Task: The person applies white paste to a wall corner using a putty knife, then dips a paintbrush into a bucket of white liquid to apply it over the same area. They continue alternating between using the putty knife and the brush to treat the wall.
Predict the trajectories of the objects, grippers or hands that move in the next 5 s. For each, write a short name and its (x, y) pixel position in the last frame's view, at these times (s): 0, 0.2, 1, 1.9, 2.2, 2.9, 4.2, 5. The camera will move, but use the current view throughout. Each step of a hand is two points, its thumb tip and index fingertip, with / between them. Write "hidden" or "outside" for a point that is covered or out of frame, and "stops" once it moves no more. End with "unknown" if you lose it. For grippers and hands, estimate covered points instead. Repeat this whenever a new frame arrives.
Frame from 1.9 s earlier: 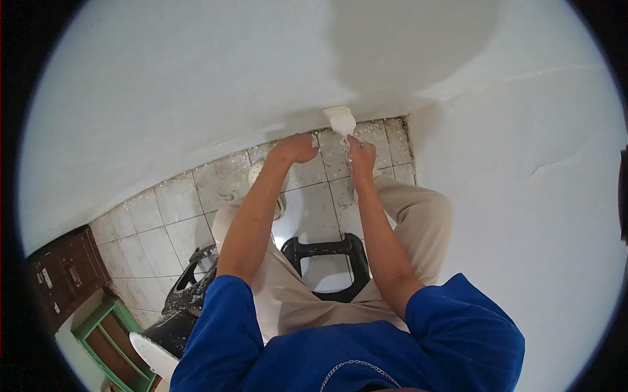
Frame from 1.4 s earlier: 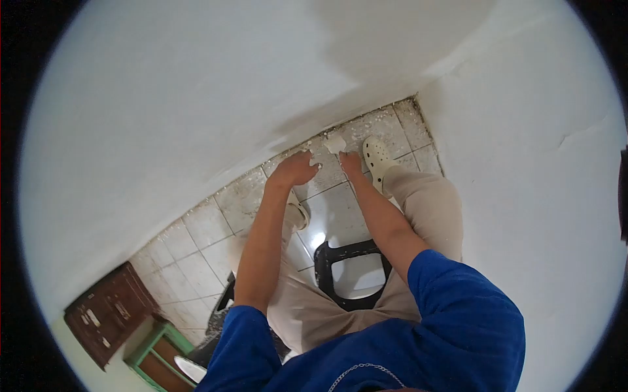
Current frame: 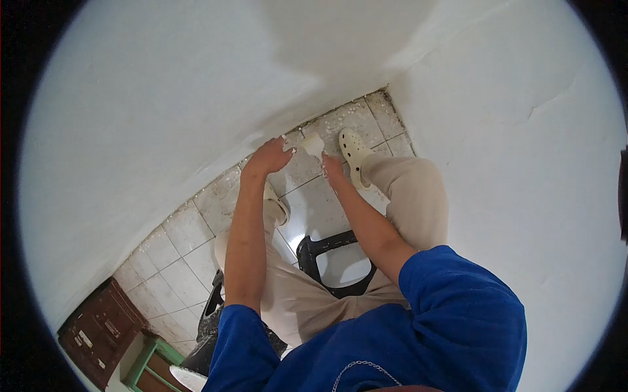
white paint-covered paintbrush: (316, 148) (318, 143) (319, 121) (316, 123) (320, 130) (316, 122) (323, 129) (321, 120)
left hand: (293, 150)/(282, 141) (299, 156)/(288, 148) (335, 151)/(324, 144) (322, 147)/(309, 139) (314, 147)/(302, 139) (317, 143)/(305, 135) (324, 142)/(311, 137) (323, 143)/(311, 135)
right hand: (322, 152)/(319, 162) (321, 148)/(319, 157) (321, 126)/(321, 134) (320, 129)/(322, 137) (321, 135)/(324, 143) (316, 127)/(318, 134) (322, 140)/(329, 137) (321, 125)/(327, 127)

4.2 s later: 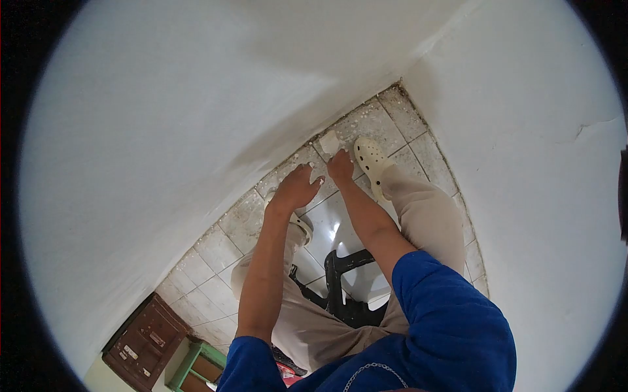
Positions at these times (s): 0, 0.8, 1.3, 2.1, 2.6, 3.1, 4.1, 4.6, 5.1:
white paint-covered paintbrush: (332, 146) (328, 136) (323, 141) (325, 151) (330, 137) (321, 140) (322, 141) (322, 193) (346, 222)
left hand: (323, 179)/(310, 171) (321, 181)/(309, 169) (320, 180)/(308, 168) (323, 180)/(311, 165) (323, 179)/(311, 165) (319, 178)/(309, 167) (301, 180)/(291, 167) (315, 242)/(306, 224) (322, 322)/(323, 312)
right hand: (332, 159)/(340, 154) (328, 142)/(336, 142) (322, 146)/(329, 145) (326, 160)/(332, 160) (330, 147)/(339, 147) (322, 146)/(328, 151) (323, 150)/(328, 154) (336, 199)/(346, 206) (360, 239)/(356, 238)

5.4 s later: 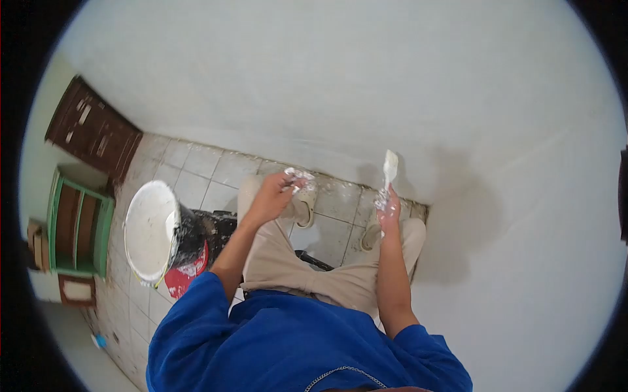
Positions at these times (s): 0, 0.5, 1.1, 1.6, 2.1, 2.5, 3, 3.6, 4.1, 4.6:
white paint-covered paintbrush: (390, 171) (331, 161) (143, 189) (170, 232) (156, 221) (163, 206) (166, 205) (167, 200) stops
left hand: (303, 181)/(302, 183) (138, 225)/(139, 224) (136, 249)/(135, 248) (135, 256)/(135, 256) stops
right hand: (390, 185)/(385, 185) (341, 173)/(337, 175) (150, 186)/(153, 177) (166, 222)/(167, 218) (160, 214)/(158, 203) (175, 207)/(172, 196) (179, 209)/(176, 198) (179, 204)/(179, 194) stops

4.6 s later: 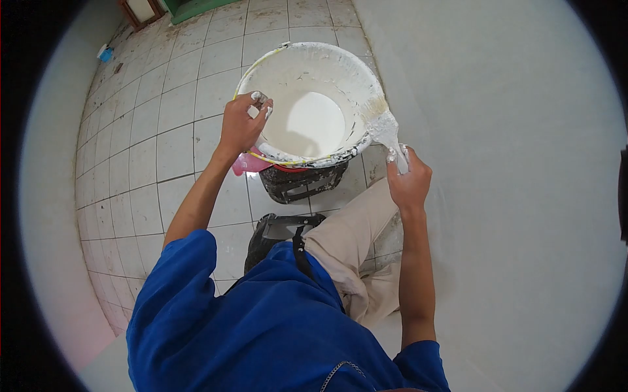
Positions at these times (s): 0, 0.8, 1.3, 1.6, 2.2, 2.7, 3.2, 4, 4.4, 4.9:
white paint-covered paintbrush: (384, 129) (388, 134) (385, 136) (379, 133) (383, 130) (410, 148) (468, 268) (411, 276) (412, 259) (410, 255)
left hand: (270, 104)/(264, 105) (271, 104)/(266, 106) (271, 104)/(266, 105) (272, 104)/(266, 105) (272, 105)/(267, 106) (271, 106)/(267, 105) (273, 105)/(278, 100) (438, 254)/(438, 249) (422, 250)/(424, 243) (426, 259)/(426, 251)
right hand: (392, 156)/(398, 150) (395, 160)/(400, 155) (394, 161)/(398, 157) (395, 164)/(398, 149) (396, 163)/(400, 145) (409, 167)/(400, 164) (461, 269)/(456, 269) (407, 273)/(400, 272) (409, 257)/(403, 256) (407, 258)/(401, 255)

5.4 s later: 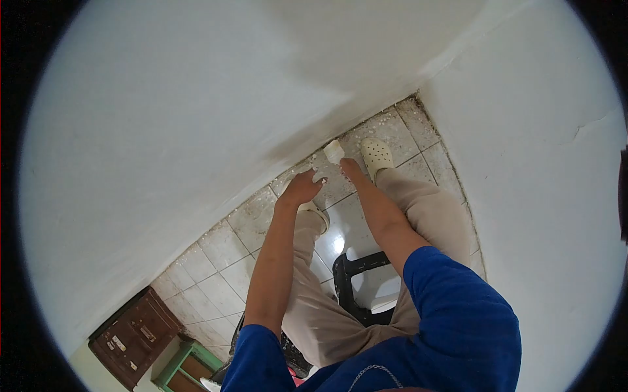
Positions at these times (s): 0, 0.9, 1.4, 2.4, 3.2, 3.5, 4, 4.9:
white paint-covered paintbrush: (337, 155) (333, 154) (330, 151) (324, 157) (331, 158) (320, 154) (334, 163) (313, 167)
left hand: (325, 179)/(314, 173) (331, 176)/(318, 172) (333, 177)/(322, 172) (322, 177)/(314, 170) (311, 181)/(301, 173) (312, 180)/(303, 170) (302, 184)/(292, 173) (300, 183)/(290, 171)
right hand: (340, 162)/(341, 170) (335, 164)/(335, 168) (333, 160)/(333, 163) (330, 164)/(328, 170) (333, 166)/(334, 171) (327, 159)/(328, 171) (339, 170)/(341, 176) (321, 173)/(322, 180)

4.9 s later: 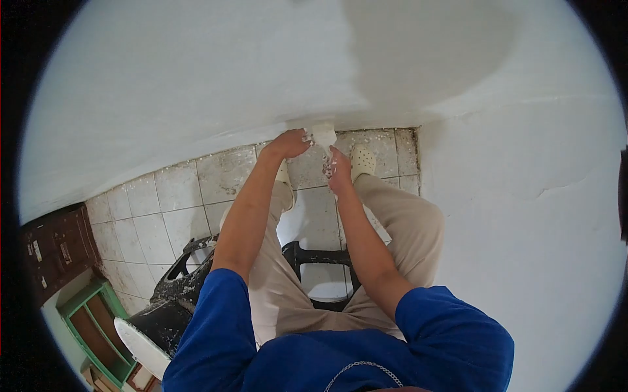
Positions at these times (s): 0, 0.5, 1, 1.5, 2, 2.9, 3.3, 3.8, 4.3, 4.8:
white paint-covered paintbrush: (326, 138) (327, 137) (334, 135) (332, 131) (328, 131) (331, 150) (324, 146) (326, 133) (337, 150) (334, 138)
left hand: (311, 145)/(302, 133) (314, 145)/(307, 136) (315, 146)/(308, 136) (312, 146)/(303, 134) (304, 145)/(299, 139) (314, 152)/(308, 144) (331, 153)/(324, 144) (337, 150)/(330, 150) (313, 150)/(307, 155) (340, 151)/(330, 148)
right hand: (331, 146)/(329, 152) (334, 145)/(330, 149) (340, 143)/(337, 148) (338, 138)/(335, 145) (334, 144)/(331, 154) (334, 158)/(330, 166) (322, 157)/(322, 158) (327, 146)/(323, 150) (340, 157)/(337, 166) (338, 140)/(334, 150)

